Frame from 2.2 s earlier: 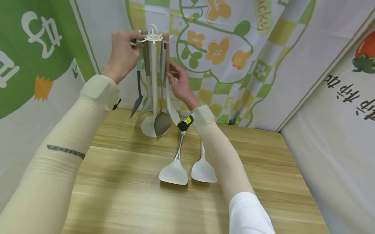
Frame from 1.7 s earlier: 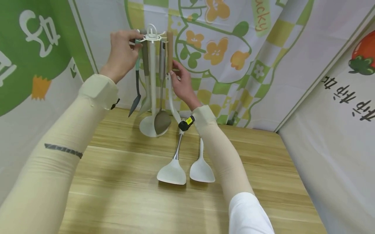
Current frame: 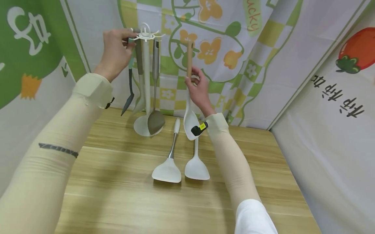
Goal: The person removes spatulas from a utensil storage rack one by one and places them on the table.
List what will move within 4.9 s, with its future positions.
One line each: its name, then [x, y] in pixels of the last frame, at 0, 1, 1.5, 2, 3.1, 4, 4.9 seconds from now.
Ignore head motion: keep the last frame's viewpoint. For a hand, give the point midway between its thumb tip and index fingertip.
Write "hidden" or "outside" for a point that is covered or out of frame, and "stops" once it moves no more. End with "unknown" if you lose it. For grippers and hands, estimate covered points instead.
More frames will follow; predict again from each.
white spatula with wooden handle: [189, 96] [204, 104] [210, 112] [214, 118] [221, 132] [224, 139] [226, 147]
right hand: [182, 74] [200, 83] [205, 90] [209, 97] [216, 109] [218, 115] [220, 124]

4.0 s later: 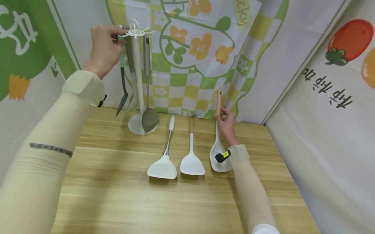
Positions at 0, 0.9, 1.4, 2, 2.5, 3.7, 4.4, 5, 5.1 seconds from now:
white spatula with wooden handle: [218, 135] [221, 143] [219, 146] stops
right hand: [212, 112] [214, 121] [213, 125] [209, 129] [209, 131] [212, 127] [211, 125] [208, 123] [207, 123]

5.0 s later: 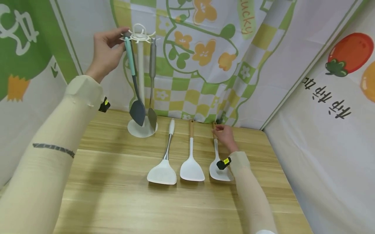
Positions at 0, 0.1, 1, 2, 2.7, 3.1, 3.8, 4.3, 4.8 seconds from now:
stainless steel spatula: [152, 89] [152, 89] [152, 89] [152, 89] [153, 89] [153, 89] [156, 92] [162, 88] [173, 92]
right hand: [209, 128] [208, 127] [191, 107] [157, 77] [149, 73] [148, 72] [149, 73] [156, 71] [168, 73]

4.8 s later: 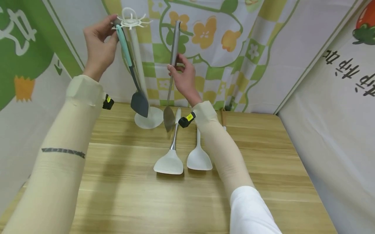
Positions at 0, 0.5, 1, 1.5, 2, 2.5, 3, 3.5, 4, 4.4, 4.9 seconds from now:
stainless steel spatula: [171, 81] [190, 83] [204, 84] [220, 89] [234, 92] [243, 98] [251, 106] [257, 113] [258, 122] [257, 128] [256, 135]
right hand: [166, 61] [187, 62] [199, 61] [216, 63] [230, 66] [239, 70] [247, 78] [251, 84] [252, 95] [250, 101] [247, 109]

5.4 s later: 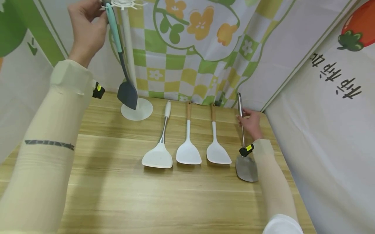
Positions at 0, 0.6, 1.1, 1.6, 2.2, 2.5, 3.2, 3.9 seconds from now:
pale spatula with gray handle: hidden hidden hidden hidden hidden hidden [113, 43] [115, 57]
left hand: [108, 5] [109, 6] [108, 6] [108, 6] [105, 4] [100, 3] [105, 30] [112, 41]
right hand: [233, 112] [228, 122] [229, 123] [228, 126] [228, 112] [222, 103] [191, 48] [145, 12]

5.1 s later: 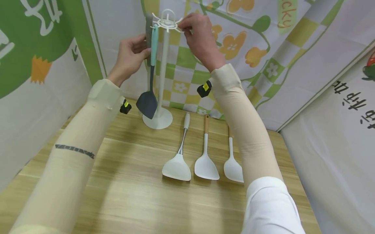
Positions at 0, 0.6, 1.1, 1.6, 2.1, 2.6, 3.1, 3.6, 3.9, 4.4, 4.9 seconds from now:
pale spatula with gray handle: [148, 68] [144, 64] [137, 64] [128, 72] [126, 82] [124, 91] [121, 97] [121, 101] [120, 101] [119, 103] [118, 110]
left hand: [149, 44] [144, 39] [137, 37] [130, 43] [128, 50] [125, 58] [125, 62] [124, 66] [125, 67] [125, 68] [126, 73]

